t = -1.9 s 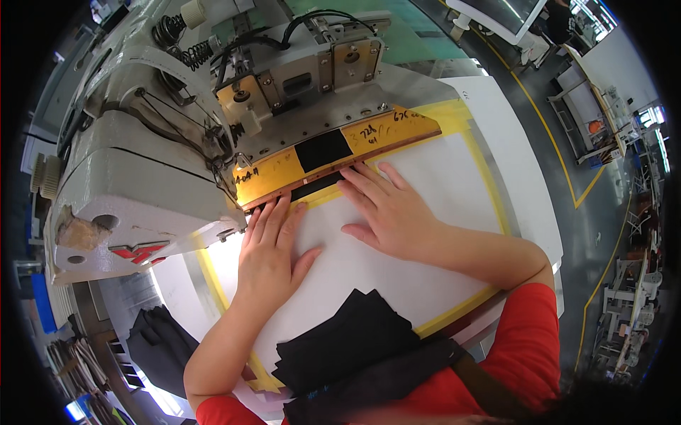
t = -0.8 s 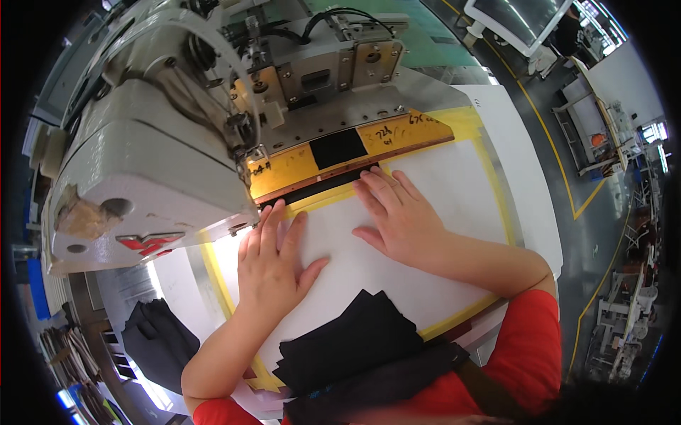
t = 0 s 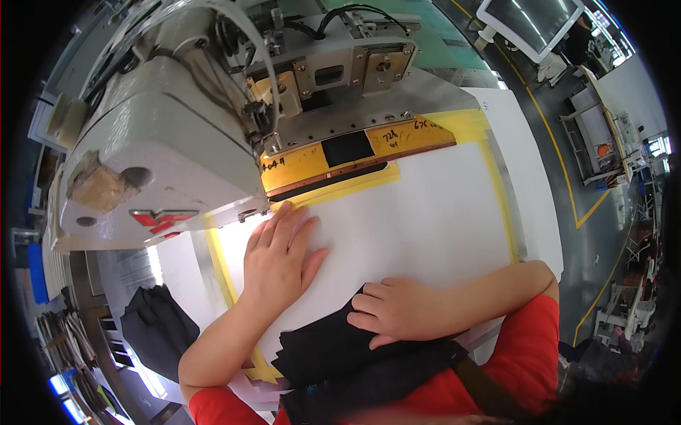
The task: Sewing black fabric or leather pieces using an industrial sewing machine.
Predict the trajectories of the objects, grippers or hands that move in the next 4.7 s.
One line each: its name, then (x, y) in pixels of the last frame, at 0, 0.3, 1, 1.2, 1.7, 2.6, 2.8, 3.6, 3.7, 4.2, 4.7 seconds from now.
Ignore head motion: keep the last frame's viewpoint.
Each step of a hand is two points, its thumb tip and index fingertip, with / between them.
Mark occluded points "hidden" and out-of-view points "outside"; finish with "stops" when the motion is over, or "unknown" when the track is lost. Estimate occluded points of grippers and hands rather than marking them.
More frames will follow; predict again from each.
notched black fabric piece: (346, 335) (343, 335) (345, 287) (345, 241) (344, 235) (346, 225) (346, 223) (339, 226) stops
left hand: (320, 252)/(311, 219) (327, 298)/(325, 278) (308, 259)/(303, 244) (317, 248)/(312, 230) (322, 248)/(304, 211) (325, 249)/(305, 205) (324, 248)/(304, 204) (318, 251)/(303, 202) (324, 249)/(304, 201) (326, 253)/(306, 204) (337, 250)/(308, 203)
right hand: (372, 343)/(360, 318) (369, 347)/(370, 336) (338, 249)/(337, 238) (317, 194)/(327, 188) (309, 189)/(325, 184) (370, 169)/(395, 164) (374, 169)/(394, 163) (378, 224)/(366, 185) (382, 218)/(370, 180) (368, 226)/(357, 184) (361, 230)/(351, 190)

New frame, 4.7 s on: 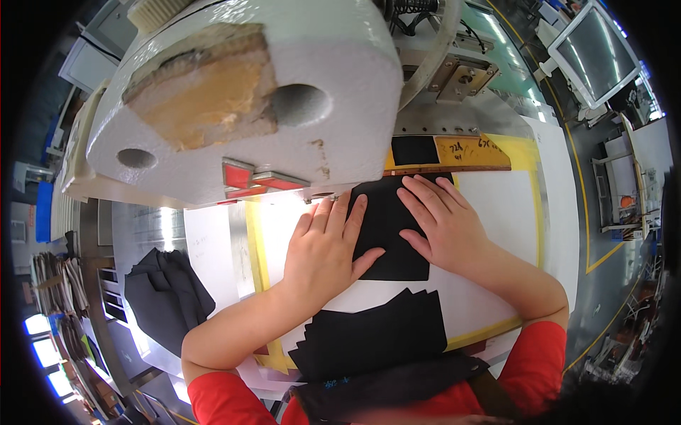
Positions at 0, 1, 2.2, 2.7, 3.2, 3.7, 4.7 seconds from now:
notched black fabric piece: (388, 226) (387, 227) (377, 235) (385, 237) (380, 228) (373, 227) (363, 226)
left hand: (378, 248)/(359, 195) (372, 250)/(359, 196) (358, 248)/(344, 202) (361, 247)/(346, 203) (409, 246)/(401, 195) (420, 243)/(403, 194) (206, 321)/(195, 336)
right hand: (403, 233)/(404, 191) (404, 234)/(400, 189) (399, 241)/(399, 194) (423, 242)/(426, 197) (434, 237)/(433, 192) (446, 229)/(442, 190) (386, 282)/(364, 248)

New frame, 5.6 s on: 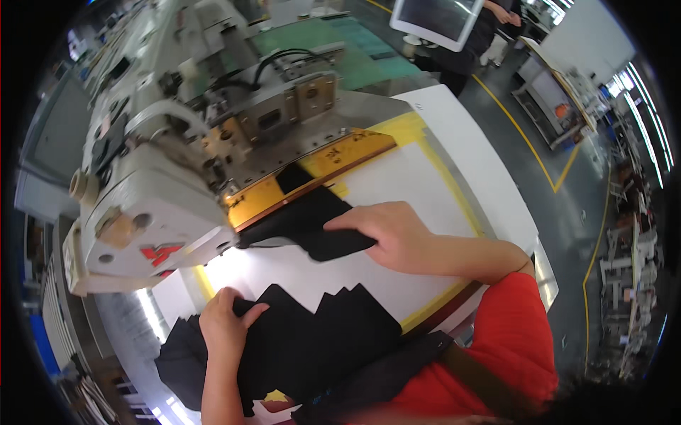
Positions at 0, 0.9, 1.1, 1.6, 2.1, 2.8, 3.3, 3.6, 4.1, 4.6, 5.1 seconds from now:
black fabric piece: (271, 338) (270, 340) (272, 346) (216, 307) (213, 308) (297, 179) stops
left hand: (264, 306)/(236, 301) (251, 301)/(228, 301) (261, 307)/(237, 310) (199, 261)/(194, 251) (193, 262)/(183, 249) (307, 275)/(279, 232) (302, 278)/(275, 235) (303, 278)/(278, 235) (304, 277)/(280, 239) (299, 275)/(276, 236) (320, 357)/(308, 340)
right hand: (357, 238)/(338, 223) (536, 245)/(538, 243) (474, 197)/(474, 182) (268, 302)/(250, 298) (250, 292)/(233, 283) (319, 247)/(308, 200) (321, 255)/(313, 208) unknown

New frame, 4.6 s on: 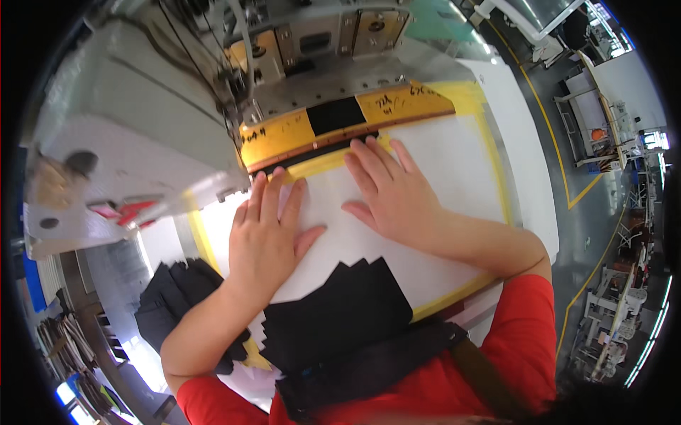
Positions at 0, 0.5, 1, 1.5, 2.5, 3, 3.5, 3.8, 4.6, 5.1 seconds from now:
notched black fabric piece: (338, 313) (345, 310) (331, 227) (335, 207) (335, 200) (325, 199) (325, 201) (328, 202) (325, 201) (322, 203)
left hand: (312, 226)/(296, 177) (322, 324)/(313, 304) (301, 218)/(296, 198) (313, 226)/(290, 184) (309, 228)/(286, 179) (309, 228)/(284, 178) (314, 230)/(287, 177) (319, 229)/(291, 177) (320, 229)/(289, 177) (311, 231)/(284, 179)
right hand: (351, 206)/(352, 157) (369, 307)/(362, 296) (312, 176)/(320, 169) (302, 160)/(306, 145) (361, 140)/(390, 135) (351, 202)/(350, 161) (343, 205)/(340, 156) (343, 209)/(331, 162) (341, 211)/(332, 161) (342, 209)/(325, 162)

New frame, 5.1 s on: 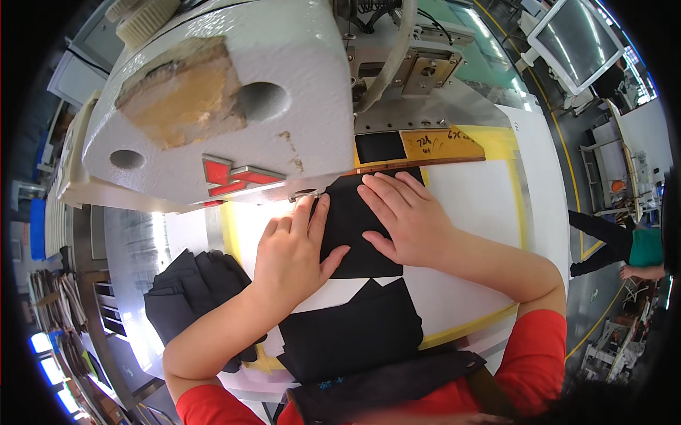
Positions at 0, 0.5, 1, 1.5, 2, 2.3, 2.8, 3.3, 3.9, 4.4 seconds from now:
black fabric piece: (380, 147) hidden hidden hidden hidden hidden hidden hidden (423, 142) (527, 174)
notched black fabric piece: (353, 225) (352, 226) (358, 230) (367, 219) (367, 224) (370, 222) (365, 218) (356, 215) (402, 197) (525, 173)
black fabric piece: hidden hidden hidden hidden hidden (207, 324) (207, 324) (213, 332) (345, 320) (372, 291)
left hand: (338, 250)/(322, 197) (336, 245)/(322, 197) (338, 239)/(318, 198) (383, 244)/(373, 195) (385, 240)/(378, 191) (386, 237)/(380, 189) (392, 235)/(382, 193) (190, 318)/(175, 314) (315, 355)/(307, 338) (360, 235)/(354, 219)
right hand: (370, 234)/(363, 188) (368, 234)/(362, 190) (385, 230)/(382, 188) (411, 229)/(408, 189) (412, 227)/(408, 188) (414, 225)/(409, 187) (423, 219)/(414, 190) (368, 261)/(355, 215) (411, 216)/(395, 195) (564, 195)/(568, 180)

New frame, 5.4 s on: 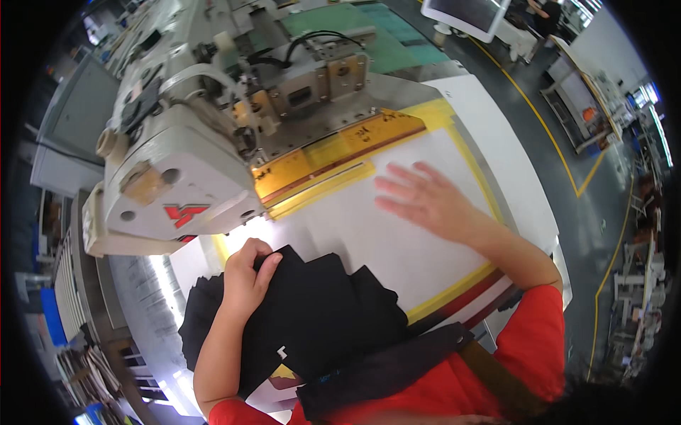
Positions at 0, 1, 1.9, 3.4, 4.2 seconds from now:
black fabric piece: (293, 297) (263, 249) (336, 224) (298, 215) (329, 153)
left hand: (280, 255)/(266, 253) (290, 272)/(284, 265) (318, 271)/(312, 254) (227, 267)/(212, 246) (331, 244)/(306, 198)
right hand: (412, 211)/(389, 199) (308, 237)/(288, 232) (360, 197)/(347, 185) (337, 210)/(317, 199) (347, 221)/(338, 175)

